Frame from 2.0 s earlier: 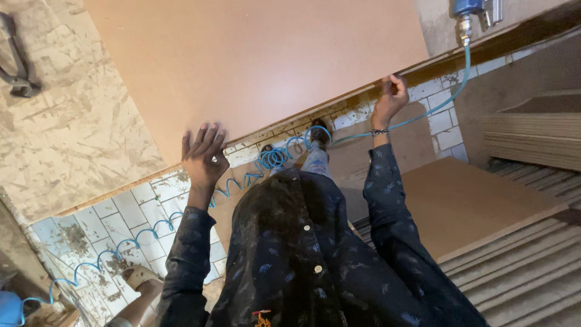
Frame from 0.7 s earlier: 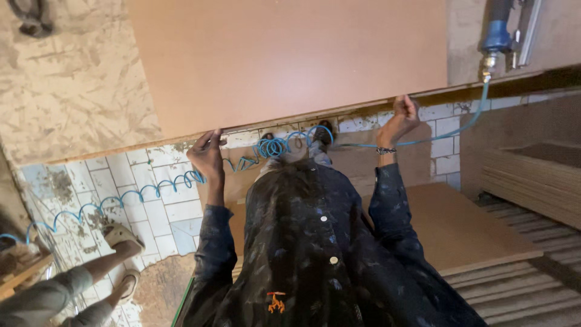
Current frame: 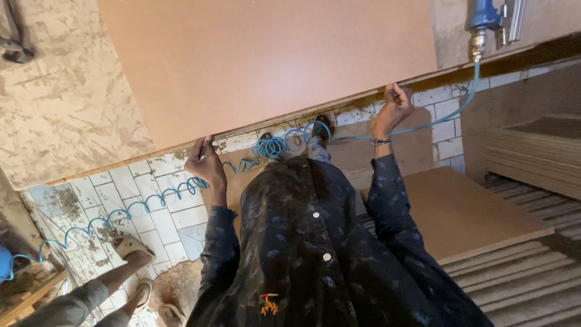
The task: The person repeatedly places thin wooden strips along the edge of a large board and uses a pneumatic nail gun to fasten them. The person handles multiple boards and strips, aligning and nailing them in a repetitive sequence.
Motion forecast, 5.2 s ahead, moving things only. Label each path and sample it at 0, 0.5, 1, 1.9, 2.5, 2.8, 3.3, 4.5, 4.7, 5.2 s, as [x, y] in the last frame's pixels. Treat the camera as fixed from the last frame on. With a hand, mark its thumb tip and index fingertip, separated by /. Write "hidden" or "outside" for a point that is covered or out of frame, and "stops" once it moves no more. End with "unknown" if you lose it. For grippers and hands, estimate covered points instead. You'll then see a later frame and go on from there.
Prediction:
blue pneumatic nail gun: [490, 15] [490, 15] [490, 15] [490, 15] outside [383, 58] [310, 86] [374, 18] outside outside
large brown board: [272, 55] [278, 60] [277, 64] [269, 39] stops
left hand: [206, 132]/[207, 130] [209, 130]/[209, 128] [208, 129]/[207, 127] [208, 135]/[204, 133] [268, 109]/[248, 88] [273, 108]/[258, 90] [284, 111]/[271, 94] [285, 103]/[266, 84] [282, 104]/[273, 81] [272, 109]/[273, 86]
right hand: [392, 77]/[391, 83] [394, 78]/[391, 83] [390, 76]/[391, 75] [436, 65]/[433, 66] outside [413, 45]/[413, 72] [356, 78]/[375, 102] [379, 9]/[388, 31] outside outside

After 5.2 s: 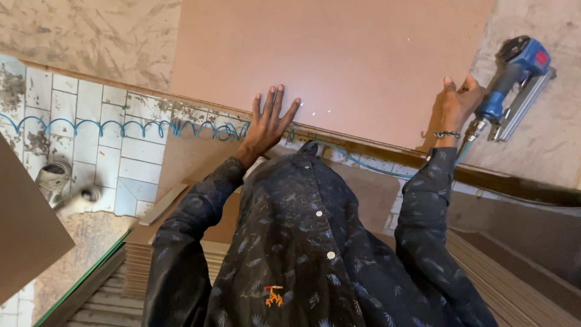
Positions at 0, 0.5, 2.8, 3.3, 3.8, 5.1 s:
large brown board: hidden hidden [379, 290] [376, 284] [391, 280] [450, 66]
right hand: [443, 71]/[453, 68] [436, 78]/[458, 72] [337, 280]/[342, 298] [345, 281]/[347, 297] [386, 298]/[387, 307] [448, 220]/[437, 219]

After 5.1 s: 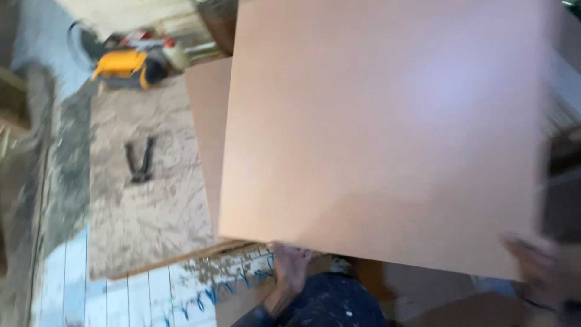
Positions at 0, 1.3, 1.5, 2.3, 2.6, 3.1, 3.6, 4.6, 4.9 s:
large brown board: [386, 127] [299, 123] [298, 124] [300, 131] [301, 133] [302, 140] [306, 152] [306, 128] [306, 128]
left hand: [270, 243]/[297, 229] [207, 241]/[208, 234] [205, 239]/[207, 235] [230, 240]/[213, 237] [229, 241]/[213, 239] [229, 239]/[213, 237] [229, 242]/[213, 239] [326, 222]/[330, 201] [324, 229]/[326, 205]
right hand: [497, 227]/[490, 233] [399, 145]/[403, 138] [400, 144]/[405, 139] [402, 142]/[405, 137] [400, 142]/[404, 133] [403, 142]/[405, 134] [405, 145]/[404, 136] [392, 114]/[392, 115] [401, 126]/[402, 123]

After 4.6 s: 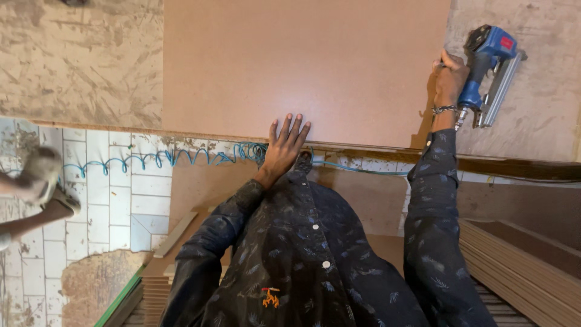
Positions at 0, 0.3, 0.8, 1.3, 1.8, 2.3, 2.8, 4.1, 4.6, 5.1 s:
pale wooden strip: hidden hidden outside outside [302, 96] [325, 177] [364, 180] hidden hidden hidden
left hand: [296, 140]/[309, 120] [290, 145]/[304, 122] [278, 141]/[294, 122] [290, 136]/[293, 122] [299, 115]/[305, 84] [294, 186]/[309, 164] [270, 132]/[286, 134] [217, 128]/[242, 114] [218, 132]/[246, 116] [210, 129]/[242, 116]
right hand: [435, 44]/[434, 46] [434, 67]/[437, 63] outside outside [367, 113]/[380, 102] [345, 184]/[349, 177] [383, 189]/[381, 190] [396, 138]/[398, 140] [398, 139]/[403, 138] [401, 140]/[404, 143]

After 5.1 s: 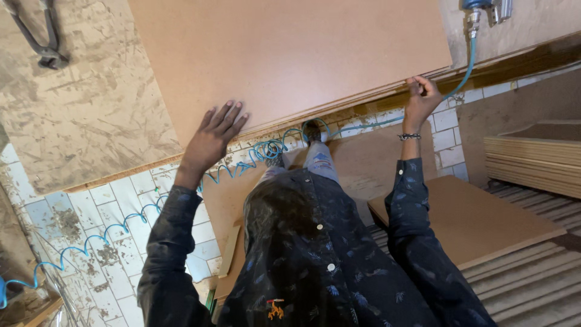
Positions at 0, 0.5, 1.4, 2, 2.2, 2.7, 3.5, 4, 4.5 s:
blue pneumatic nail gun: [481, 6] [481, 6] [481, 6] outside outside outside [366, 58] [340, 67] outside
left hand: [222, 137]/[247, 112] [219, 137]/[242, 114] [229, 141]/[238, 113] [317, 108]/[311, 87] [316, 97]/[305, 80] [317, 98]/[314, 77] [325, 216]/[342, 212] [318, 205]/[334, 196] [321, 214]/[330, 217]
right hand: [408, 73]/[412, 75] [407, 74]/[411, 75] [402, 76]/[404, 77] outside outside outside [387, 58]/[398, 67] [356, 58]/[360, 75] outside/[416, 4]

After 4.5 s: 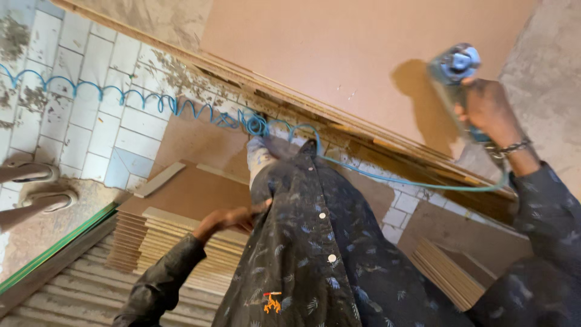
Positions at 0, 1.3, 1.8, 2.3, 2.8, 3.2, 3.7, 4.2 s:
blue pneumatic nail gun: [458, 82] [544, 86] stops
large brown board: [368, 53] [387, 24] outside outside outside outside [382, 16] [386, 10]
left hand: [267, 205]/[272, 212] [344, 221]/[356, 204] [184, 48]/[165, 31] [172, 33]/[193, 16] [167, 30]/[194, 17] [168, 17]/[192, 14] [233, 63]/[208, 19] [230, 63]/[209, 24]
right hand: [466, 80]/[461, 99] [479, 80]/[511, 60] [473, 62]/[500, 52] [494, 40]/[492, 45] [491, 52]/[494, 61] [493, 49]/[497, 50] [494, 48]/[508, 58] [493, 51]/[496, 56]

